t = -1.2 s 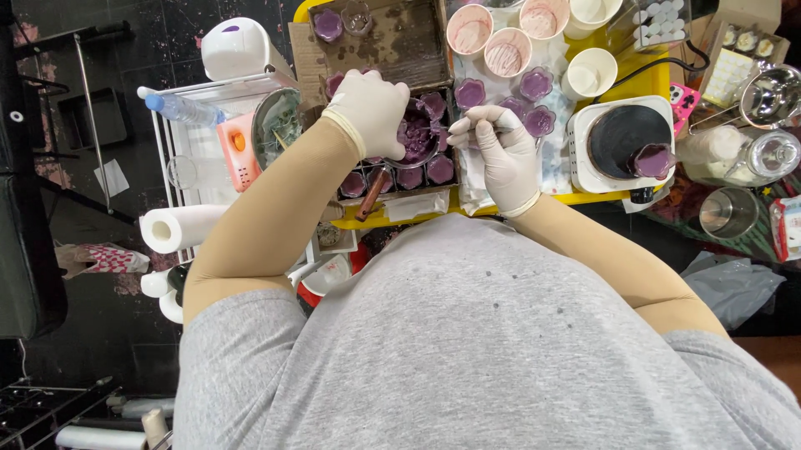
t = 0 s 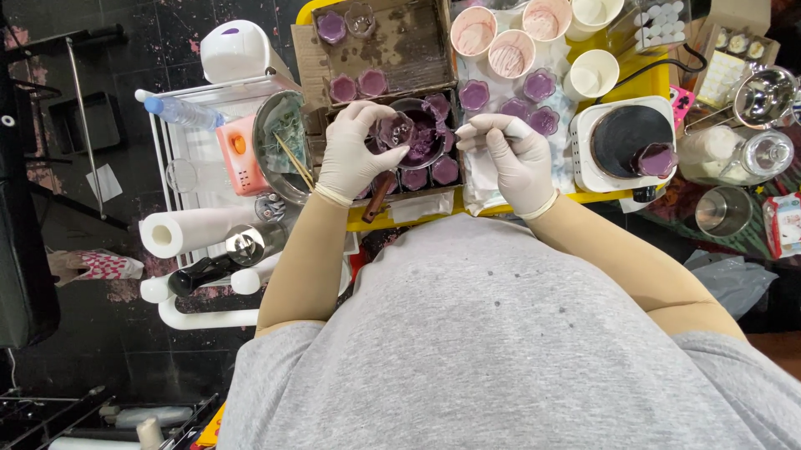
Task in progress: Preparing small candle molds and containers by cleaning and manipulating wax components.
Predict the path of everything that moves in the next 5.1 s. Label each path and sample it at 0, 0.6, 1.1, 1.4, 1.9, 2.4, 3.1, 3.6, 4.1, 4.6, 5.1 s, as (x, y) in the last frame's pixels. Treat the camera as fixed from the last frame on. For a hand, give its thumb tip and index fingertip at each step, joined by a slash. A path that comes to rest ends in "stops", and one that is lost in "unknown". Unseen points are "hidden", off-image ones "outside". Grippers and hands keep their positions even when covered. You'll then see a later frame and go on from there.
clear flower-shaped candle cup: (393, 130) (382, 124) (389, 126) (392, 127) (396, 126) (400, 129) (404, 132) (421, 143) (425, 149) stops
thin metal spoon: (461, 134) (458, 140) (476, 145) (483, 133) (498, 132) (510, 129) (528, 116) (472, 149) (468, 157) (451, 162) (445, 177)
small wooden-handled saucepan of purple wax: (417, 135) (417, 135) (417, 135) (422, 136) (430, 139) (436, 143) stops
left hand: (404, 152)/(392, 118) (390, 144)/(376, 117) (398, 144)/(382, 117) (402, 145)/(386, 118) (404, 142)/(388, 118) (410, 145)/(394, 121) (417, 150)/(400, 124) (430, 154)/(410, 134) (435, 159)/(410, 137) stops
right hand: (489, 134)/(475, 126) (497, 140)/(484, 124) (528, 140)/(522, 126) (531, 117)/(531, 108) (547, 113)/(547, 105) (563, 108)/(560, 99) (589, 97)/(580, 90) (530, 165)/(510, 165) (491, 179)/(487, 178) (471, 194)/(461, 193) (460, 193)/(452, 191)

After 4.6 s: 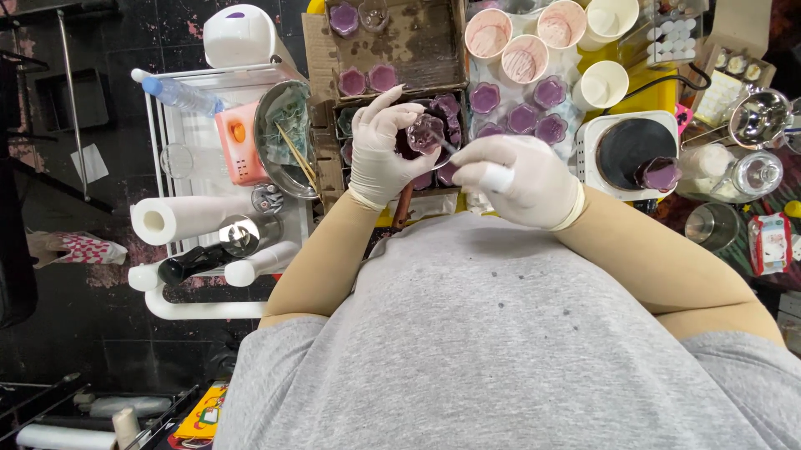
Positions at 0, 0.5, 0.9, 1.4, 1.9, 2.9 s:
clear flower-shaped candle cup: (425, 134) (428, 134) (428, 138) (432, 138) (434, 144) (441, 159)
thin metal spoon: (451, 149) (444, 164) (439, 168) (443, 171) (451, 164) (477, 134)
left hand: (433, 146)/(411, 119) (437, 150)/(414, 123) (437, 159)/(416, 123) (440, 157)/(421, 125) (438, 161)/(424, 130) (439, 183)/(438, 147)
right hand: (469, 183)/(459, 180) (458, 182)/(450, 178) (463, 185)/(446, 182) (471, 206)/(456, 203) (472, 202)/(460, 200) (519, 115)/(520, 119)

